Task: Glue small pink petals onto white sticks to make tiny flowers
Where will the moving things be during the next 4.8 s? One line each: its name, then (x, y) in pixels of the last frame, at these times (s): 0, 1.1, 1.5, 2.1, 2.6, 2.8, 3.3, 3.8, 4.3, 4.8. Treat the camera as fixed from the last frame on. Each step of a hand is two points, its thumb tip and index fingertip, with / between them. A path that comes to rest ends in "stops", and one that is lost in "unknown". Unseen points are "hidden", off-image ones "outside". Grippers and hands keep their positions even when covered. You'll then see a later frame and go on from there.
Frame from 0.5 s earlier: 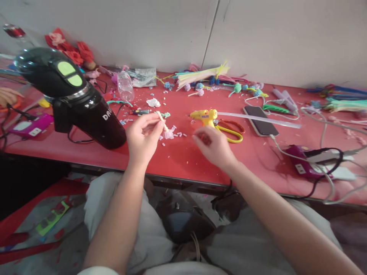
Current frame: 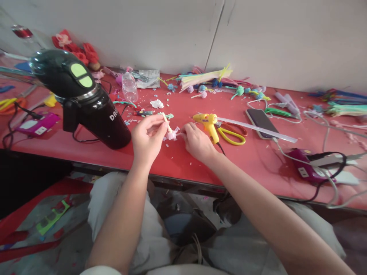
white stick with pink flower head: (169, 128) (189, 137) (195, 139) (197, 142) (198, 142) (197, 143) (198, 142) (198, 140) stops
small pink petal: (181, 134) (211, 146) (210, 148) (204, 146) (204, 145) (203, 146) (202, 146) hidden hidden hidden
left hand: (168, 122)/(166, 119) (189, 132)/(188, 128) (195, 134)/(192, 130) (198, 137)/(196, 132) (198, 137)/(196, 133) (198, 137)/(196, 133) (199, 137)/(196, 132) (199, 134)/(195, 131) (202, 135)/(197, 132) (203, 135)/(198, 132)
right hand: (184, 134)/(181, 135) (212, 148)/(209, 147) (213, 150)/(210, 151) (208, 147)/(207, 148) (210, 148)/(206, 149) (209, 149)/(205, 150) (207, 149)/(201, 152) (210, 147)/(209, 152) (208, 147)/(208, 150) (208, 149)/(207, 153)

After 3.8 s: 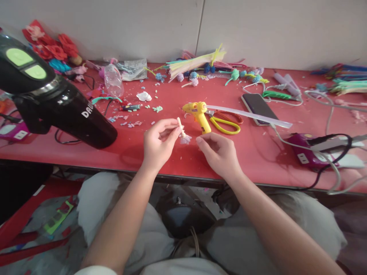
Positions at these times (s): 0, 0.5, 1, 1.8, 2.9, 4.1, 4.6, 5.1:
yellow hot glue gun: (198, 112) (198, 112) (198, 112) (198, 112) (198, 112) (199, 112) (214, 121) (211, 136)
white stick with pink flower head: (183, 134) (186, 133) (186, 134) (186, 134) (186, 134) (179, 134) (172, 130) (171, 130)
left hand: (184, 127)/(180, 124) (187, 128)/(182, 124) (188, 128)/(183, 125) (186, 127)/(181, 123) (186, 128)/(183, 123) (179, 127)/(177, 119) (171, 124)/(167, 116) (170, 124)/(166, 118)
right hand: (198, 140)/(197, 145) (195, 141)/(196, 144) (195, 142)/(195, 147) (193, 140)/(194, 144) (191, 142)/(191, 143) (197, 128)/(201, 125) (203, 130)/(209, 135) (198, 145)/(202, 146)

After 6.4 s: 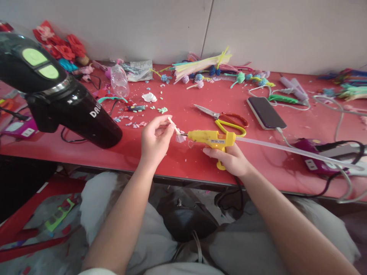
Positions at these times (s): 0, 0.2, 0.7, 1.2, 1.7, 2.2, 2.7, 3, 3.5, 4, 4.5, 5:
yellow hot glue gun: (216, 141) (216, 140) (216, 140) (208, 122) stops
white stick with pink flower head: (177, 131) (177, 131) (173, 128) (160, 124) (159, 123) (158, 125) (164, 125) (167, 127) (179, 131) (184, 134) (188, 137) (195, 146)
small pink petal: hidden hidden hidden hidden hidden (172, 125) (194, 140) (195, 140) (199, 139) (201, 145) stops
left hand: (174, 124)/(173, 118) (173, 124)/(173, 118) (168, 120)/(166, 115) (155, 116)/(152, 110) (154, 115)/(151, 109) (153, 116)/(149, 110) (159, 117)/(156, 111) (163, 119)/(160, 112) (177, 123)/(174, 117) (182, 126)/(179, 119) (187, 128)/(183, 122) (197, 136)/(194, 130)
right hand: (203, 149)/(196, 140) (203, 149)/(196, 140) (204, 148)/(198, 141) (204, 132)/(209, 132) (202, 139)/(200, 142) (178, 128)/(176, 130) (195, 140)/(193, 140) (198, 142)/(195, 142) (203, 144)/(198, 142) (201, 145)/(203, 146) (204, 145)/(205, 146) (205, 145)/(201, 147)

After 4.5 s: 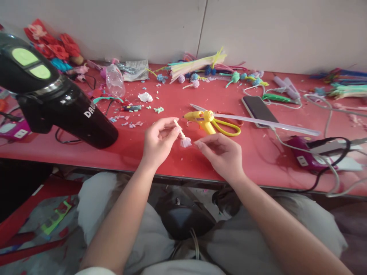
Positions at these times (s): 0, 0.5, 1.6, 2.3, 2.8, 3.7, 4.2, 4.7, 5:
white stick with pink flower head: (183, 136) (190, 145) (186, 139) (188, 137) (190, 138) (191, 137) (193, 138) (191, 138) (179, 133)
left hand: (182, 128)/(179, 121) (192, 136)/(189, 129) (185, 130)/(182, 126) (187, 129)/(183, 125) (190, 131)/(186, 127) (191, 131)/(186, 127) (193, 134)/(190, 129) (191, 132)/(187, 127) (177, 124)/(173, 118)
right hand: (199, 144)/(200, 145) (200, 143)/(196, 146) (201, 148)/(188, 149) (200, 145)/(196, 147) (201, 146)/(199, 149) (198, 143)/(197, 141) (196, 144)/(197, 142) (197, 142)/(198, 142) (213, 131)/(219, 139)

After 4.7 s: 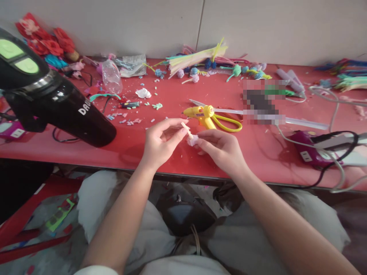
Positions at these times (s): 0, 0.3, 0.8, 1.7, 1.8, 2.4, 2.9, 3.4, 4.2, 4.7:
yellow hot glue gun: (204, 115) (204, 116) (203, 115) (210, 137) (210, 137) (209, 137) (212, 137) (208, 118) stops
white stick with pink flower head: (190, 134) (177, 130) (178, 132) (171, 132) (171, 132) (172, 132) (169, 128) (154, 120) (144, 117) (142, 116)
left hand: (190, 128)/(186, 123) (175, 120)/(171, 114) (174, 123)/(171, 115) (168, 122)/(169, 115) (168, 122)/(169, 115) (167, 122)/(169, 114) (163, 119)/(163, 111) (145, 110)/(141, 101) (136, 107)/(132, 98) (132, 106)/(128, 96)
right hand: (197, 139)/(198, 139) (213, 127)/(219, 136) (199, 124)/(206, 129) (196, 144)/(202, 151) (196, 144)/(202, 152) (196, 144)/(196, 148) (197, 143)/(196, 146) (202, 129)/(207, 124) (175, 135)/(172, 137) (154, 131)/(155, 133)

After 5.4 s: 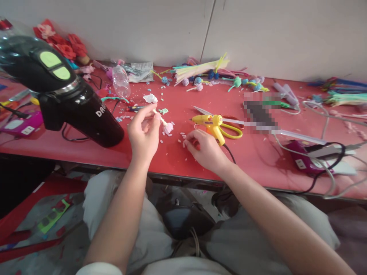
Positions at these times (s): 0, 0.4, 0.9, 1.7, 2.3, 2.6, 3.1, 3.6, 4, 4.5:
white stick with pink flower head: (164, 123) (169, 124) (173, 125) (179, 129) (185, 133) (187, 136) (193, 143) (191, 141) (191, 140) (191, 138)
small pink petal: (185, 142) (195, 146) (195, 148) (198, 143) (203, 142) (200, 142) (197, 144) stops
left hand: (160, 113)/(158, 105) (167, 115)/(165, 109) (171, 116)/(169, 110) (176, 120)/(174, 113) (183, 122)/(180, 114) (188, 126)/(185, 118) (195, 134)/(196, 126) (193, 132)/(193, 124) (193, 130)/(192, 122) (192, 128)/(188, 121)
right hand: (186, 143)/(187, 145) (196, 147)/(200, 147) (196, 150)/(194, 150) (200, 147)/(197, 145) (202, 145)/(204, 148) (204, 143)/(203, 144) (204, 144)/(198, 147) (203, 147)/(195, 149) stops

